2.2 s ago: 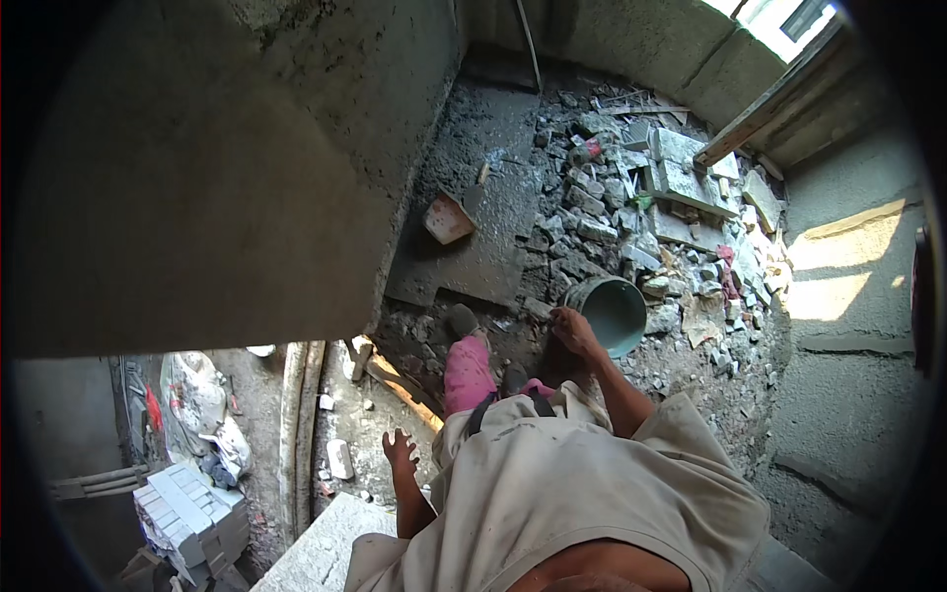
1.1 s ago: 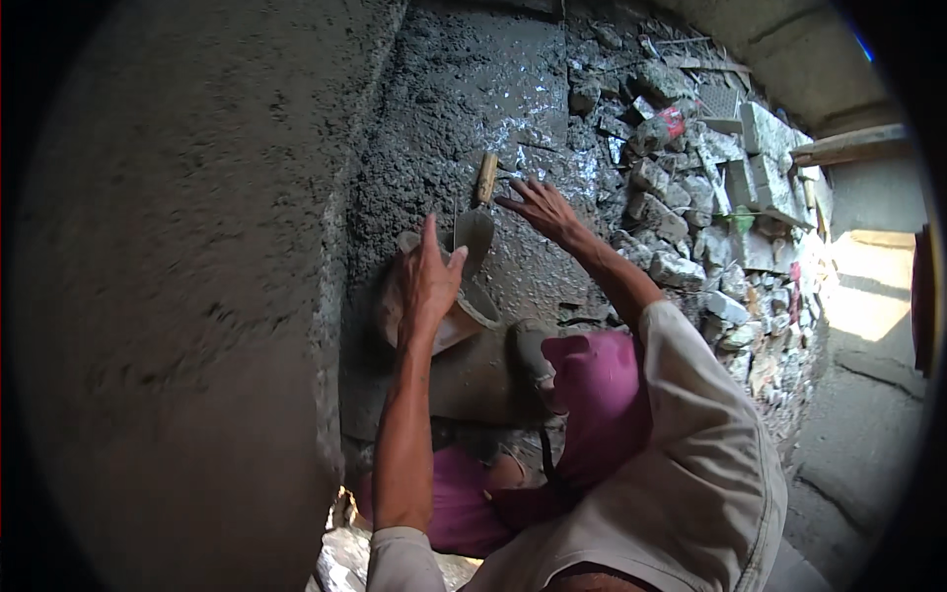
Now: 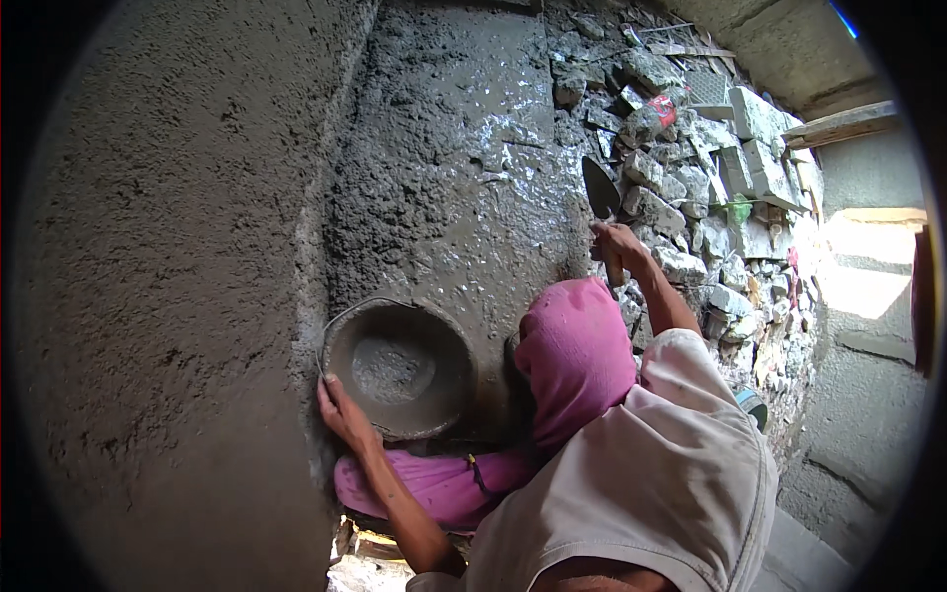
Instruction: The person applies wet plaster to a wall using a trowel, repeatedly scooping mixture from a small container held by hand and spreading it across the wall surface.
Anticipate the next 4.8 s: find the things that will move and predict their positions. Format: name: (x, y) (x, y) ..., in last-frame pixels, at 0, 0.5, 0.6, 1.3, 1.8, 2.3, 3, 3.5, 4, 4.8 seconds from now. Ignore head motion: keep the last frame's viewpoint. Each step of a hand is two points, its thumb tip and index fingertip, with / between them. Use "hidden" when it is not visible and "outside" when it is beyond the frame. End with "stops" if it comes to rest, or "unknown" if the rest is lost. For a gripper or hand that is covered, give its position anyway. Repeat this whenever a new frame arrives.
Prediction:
small mortar-coated pail with wire handle: (398, 369) (401, 357) (400, 352) (407, 333) (411, 331) (412, 336) (406, 332) (407, 343) (391, 334) (394, 298)
pointed trowel with wooden handle: (605, 212) (584, 196) (588, 189) (716, 178) (695, 156) (555, 194) (534, 228) (514, 205) (450, 210) (561, 113)
left hand: (331, 379)/(325, 375) (333, 378)/(332, 376) (335, 380)/(334, 378) (342, 369)/(343, 370) (345, 363)/(344, 362) (345, 366)/(345, 365) (346, 366)/(345, 368) (366, 400)/(361, 401) (354, 390)/(361, 410) (321, 347)/(325, 363)
right hand: (596, 228)/(600, 241) (562, 210)/(565, 213) (560, 199)/(562, 202) (697, 200)/(704, 201) (676, 199)/(688, 196) (542, 217)/(549, 219) (544, 274)/(553, 270) (515, 234)/(525, 230) (465, 227)/(475, 222) (543, 141)/(546, 136)

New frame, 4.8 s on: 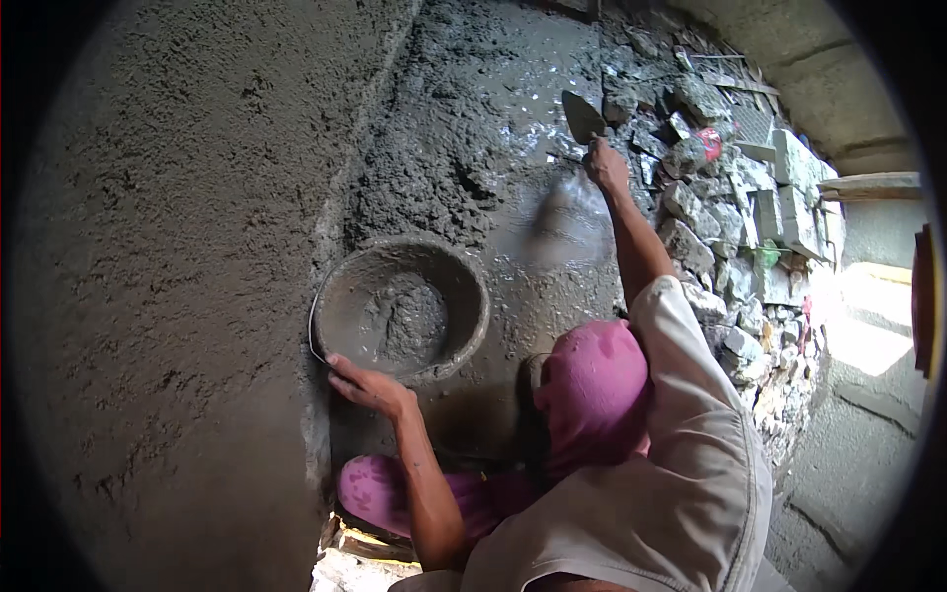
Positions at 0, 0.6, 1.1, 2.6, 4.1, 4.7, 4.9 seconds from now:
small mortar-coated pail with wire handle: (401, 309) (388, 322) (389, 326) (402, 325) (394, 337) (400, 333) (399, 331)
pointed trowel with wooden handle: (590, 130) (592, 221) (481, 237) (497, 223) (599, 194) (468, 199) (467, 205)
left hand: (325, 364)/(327, 375) (317, 368)/(316, 377) (321, 377)/(330, 374) (346, 362)/(357, 363) (339, 397)/(341, 394) (352, 398)/(356, 394) (350, 397)/(354, 390)
right hand: (567, 158)/(571, 152) (587, 246)/(597, 242) (497, 264)/(503, 250) (537, 274)/(538, 253) (617, 219)/(622, 214) (483, 207)/(493, 202) (493, 220)/(495, 204)

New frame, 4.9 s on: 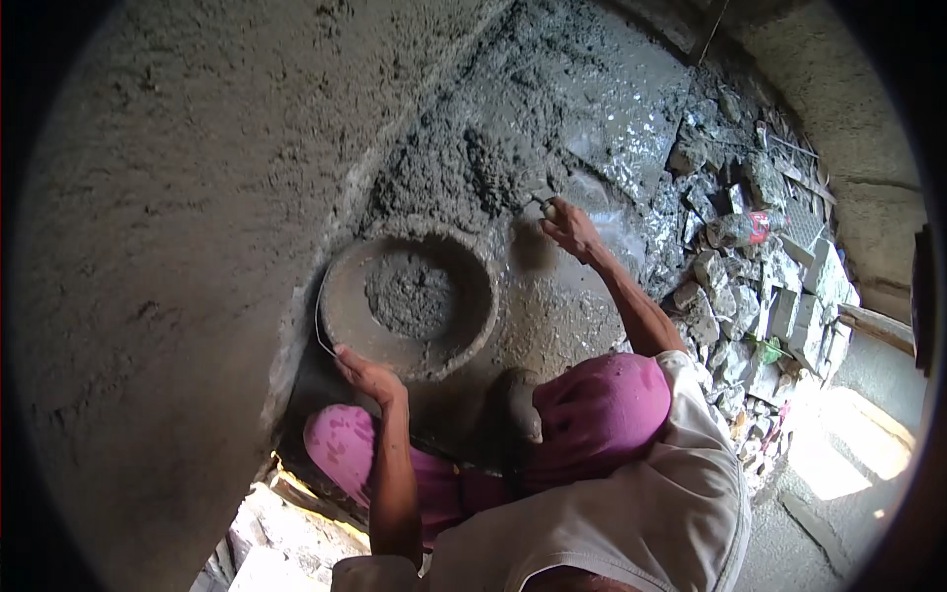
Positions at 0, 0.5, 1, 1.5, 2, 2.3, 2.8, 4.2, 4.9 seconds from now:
small mortar-coated pail with wire handle: (408, 297) (410, 289) (412, 306) (415, 285) (414, 293) (400, 297) (397, 351) (429, 406) (560, 467)
pointed trowel with wooden handle: (525, 198) (505, 224) (608, 187) (543, 173) (474, 218) (456, 236) (577, 476) stops
left hand: (336, 348)/(341, 338) (333, 341)/(340, 333) (339, 347)/(344, 339) (338, 339)/(341, 330) (346, 329)/(350, 321) (340, 330)/(329, 317) (420, 348)/(428, 311) (386, 307)/(401, 320) (542, 440)/(515, 455)
right hand: (545, 224)/(552, 209) (561, 278)/(559, 254) (629, 212)/(638, 211) (547, 194)/(562, 199) (530, 280)/(515, 255) (495, 297)/(498, 296) (716, 406)/(730, 384) (625, 554)/(628, 548) (639, 495)/(644, 492)

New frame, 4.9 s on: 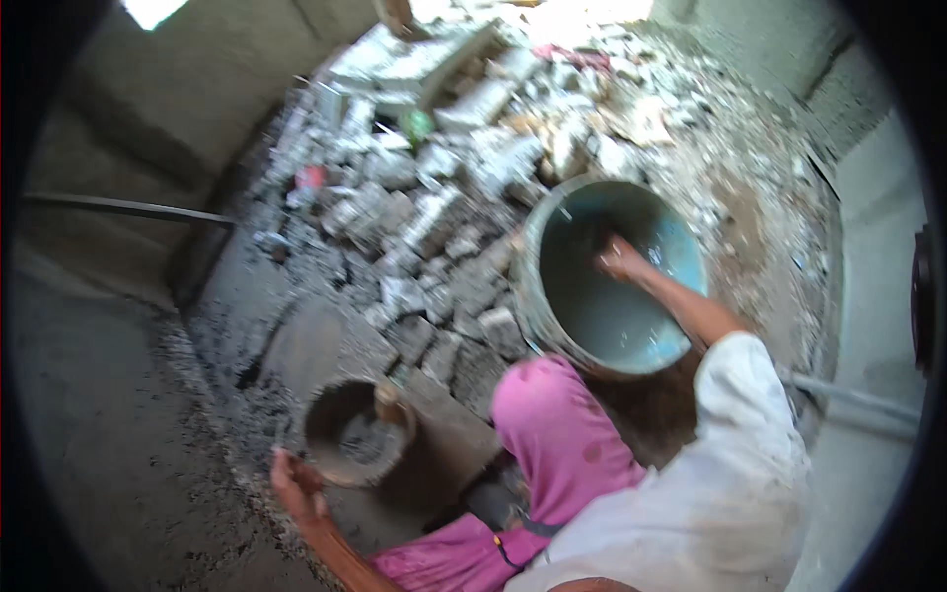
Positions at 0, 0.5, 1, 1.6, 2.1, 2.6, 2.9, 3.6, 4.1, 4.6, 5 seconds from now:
small mortar-coated pail with wire handle: (358, 431) (376, 408) (342, 441) (342, 441) (342, 441) (342, 441) (342, 441) (354, 431) stops
pointed trowel with wooden handle: (383, 410) (383, 410) (383, 410) (383, 410) (383, 410) (383, 410) (383, 410) (365, 388) (412, 436) (398, 396) (368, 399)
small clear plastic cup: hidden hidden (577, 209) (329, 380) (338, 386) (413, 236) hidden hidden hidden hidden hidden
left hand: (275, 452)/(288, 472) (296, 426)/(306, 431) (299, 376)/(313, 373) (338, 371)/(348, 365) (345, 382)/(354, 374) (293, 422)/(299, 424) (314, 433)/(336, 437) (314, 408)/(333, 407) (313, 426)/(333, 423) stops
right hand: (587, 260)/(594, 249) (578, 271)/(568, 257) (576, 239)/(576, 176) (348, 377)/(306, 377) (355, 387)/(319, 389) (426, 260)/(407, 215) (568, 251)/(550, 195) (397, 367)/(384, 364) (415, 434)/(429, 439) (421, 404)/(415, 391) (398, 396)/(390, 386)

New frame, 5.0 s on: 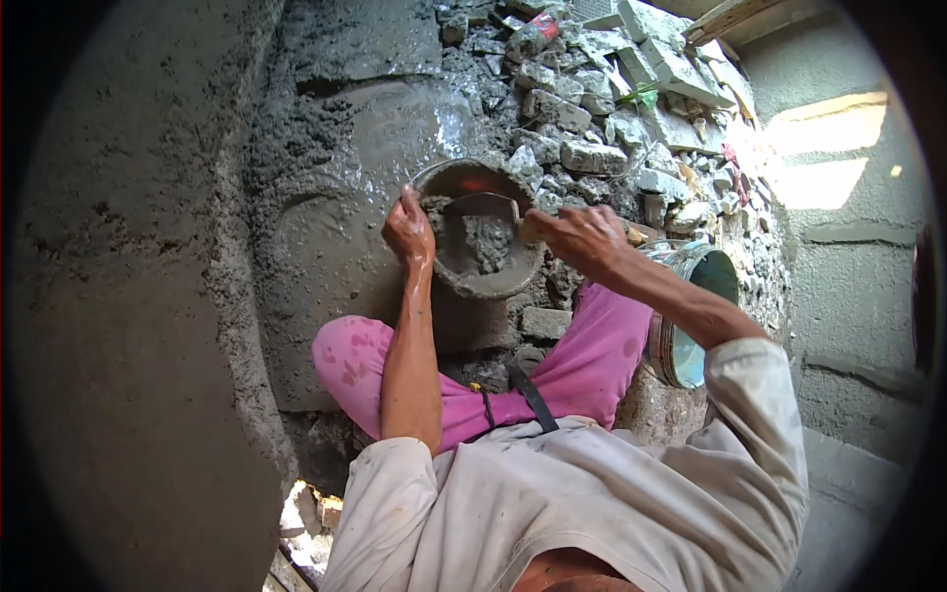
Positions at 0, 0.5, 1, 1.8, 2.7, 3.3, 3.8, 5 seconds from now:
pointed trowel with wooden handle: (507, 221) (478, 257) (501, 274) (488, 282) (522, 240) (524, 243) (517, 249) (539, 208)
left hand: (403, 187)/(408, 204) (406, 193)/(412, 203) (403, 198)/(410, 207) (387, 215)/(395, 230) (397, 208)/(404, 227) (397, 209)/(403, 220) (395, 204)/(403, 217) (413, 254)/(382, 269)
right hand: (538, 243)/(532, 230) (510, 266)/(507, 275) (511, 282)/(516, 275) (492, 282)/(500, 288) (539, 254)/(536, 235) (533, 250)/(538, 243) (523, 272)/(530, 257) (574, 234)/(561, 210)

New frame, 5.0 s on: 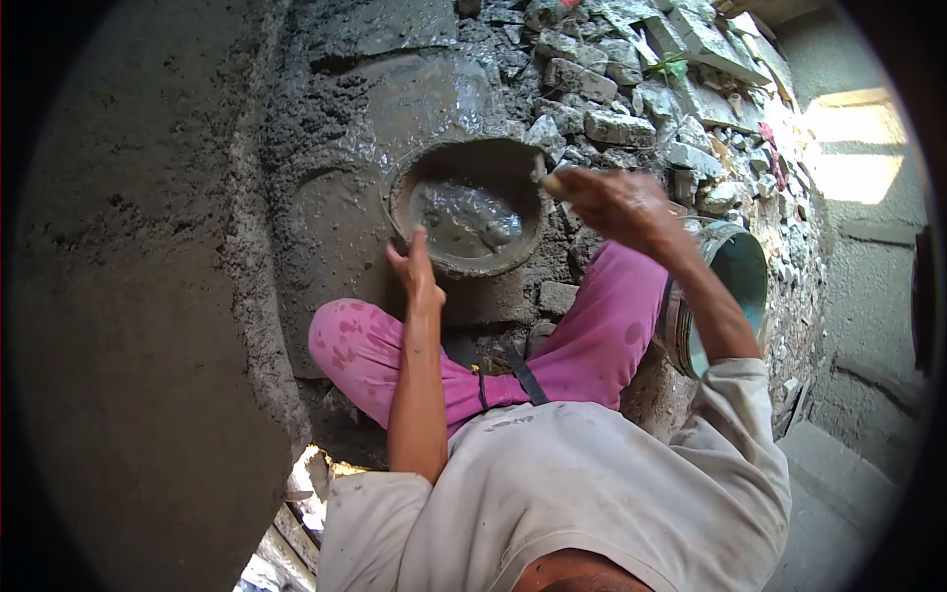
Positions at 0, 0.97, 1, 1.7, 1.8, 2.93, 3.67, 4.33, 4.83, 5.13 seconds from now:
small mortar-coated pail with wire handle: (469, 206) (462, 211) (462, 208) (485, 492) (509, 579) outside outside outside outside outside
pointed trowel with wooden handle: (539, 176) (604, 160) (605, 161) (613, 496) outside hidden hidden hidden hidden outside
left hand: (419, 225)/(391, 239) (443, 258)/(437, 248) (445, 258)/(439, 249) outside/(365, 547) outside outside unknown
right hand: (583, 205)/(568, 179) (616, 226)/(618, 220) (619, 229)/(622, 226) (653, 516)/(664, 481) outside/(686, 553) unknown

